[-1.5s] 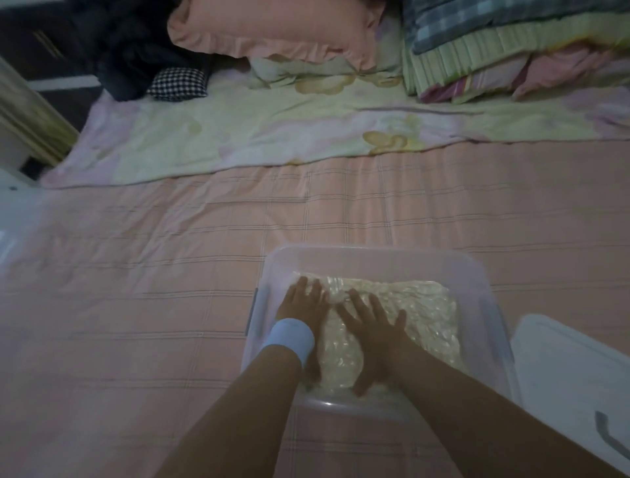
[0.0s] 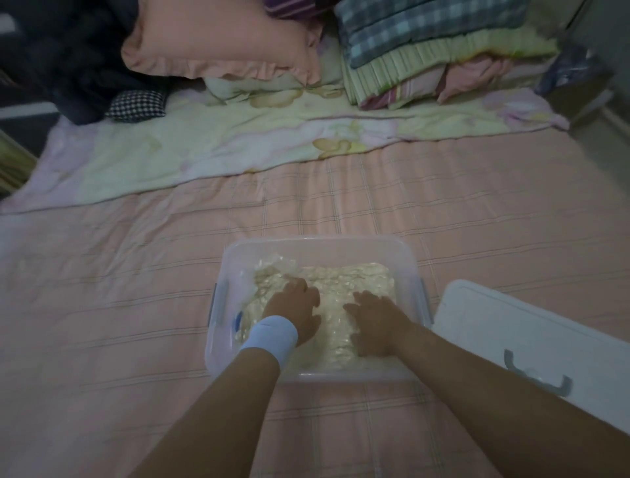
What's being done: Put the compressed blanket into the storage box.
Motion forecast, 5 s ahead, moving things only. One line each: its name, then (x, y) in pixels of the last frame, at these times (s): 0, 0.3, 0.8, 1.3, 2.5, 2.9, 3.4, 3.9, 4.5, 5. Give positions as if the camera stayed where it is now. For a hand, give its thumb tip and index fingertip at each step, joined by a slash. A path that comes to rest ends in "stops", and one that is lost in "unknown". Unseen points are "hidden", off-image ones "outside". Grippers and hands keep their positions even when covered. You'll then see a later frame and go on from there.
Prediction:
white lid with grey handle: (537, 355) (537, 355) (537, 355) (537, 355) (359, 310) (330, 324) (326, 338) (315, 337) (319, 338) (343, 335)
left hand: (319, 312)/(315, 299) (318, 363)/(307, 365) (395, 376)/(392, 365) (529, 397)/(521, 365) (297, 419)/(325, 350) (246, 437)/(273, 387) (292, 427)/(284, 389) (376, 399)/(375, 336) (336, 375)/(343, 339) (229, 373)/(195, 341)
right hand: (347, 336)/(344, 300) (358, 389)/(329, 367) (425, 391)/(404, 374) (523, 434)/(526, 361) (406, 428)/(365, 404) (325, 422)/(311, 382) (372, 431)/(350, 396) (425, 360)/(457, 328) (411, 363)/(406, 319) (255, 402)/(248, 354)

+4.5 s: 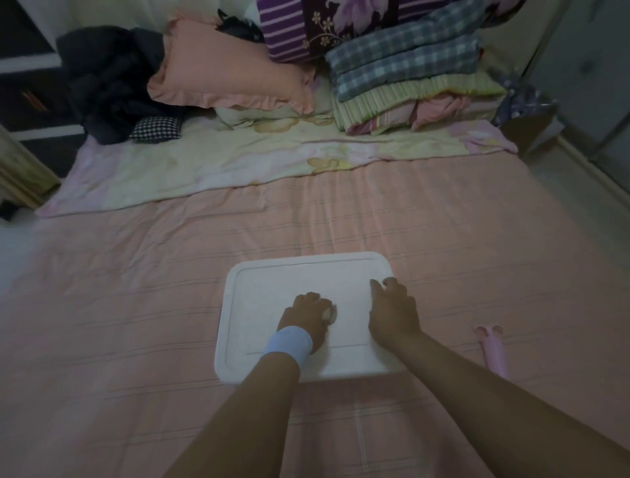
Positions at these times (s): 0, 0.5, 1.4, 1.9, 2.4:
clear plastic storage box: (310, 330) (310, 330) (311, 331) (269, 281) (262, 274)
white lid with grey handle: (310, 315) (316, 314) (312, 314) (271, 267) (263, 261)
left hand: (321, 322)/(327, 299) (240, 327)/(212, 306) (276, 324)/(233, 291) (228, 280)/(197, 259) (224, 282)/(196, 253)
right hand: (376, 312)/(373, 283) (260, 344)/(255, 312) (365, 310)/(395, 276) (316, 272)/(350, 236) (299, 272)/(334, 231)

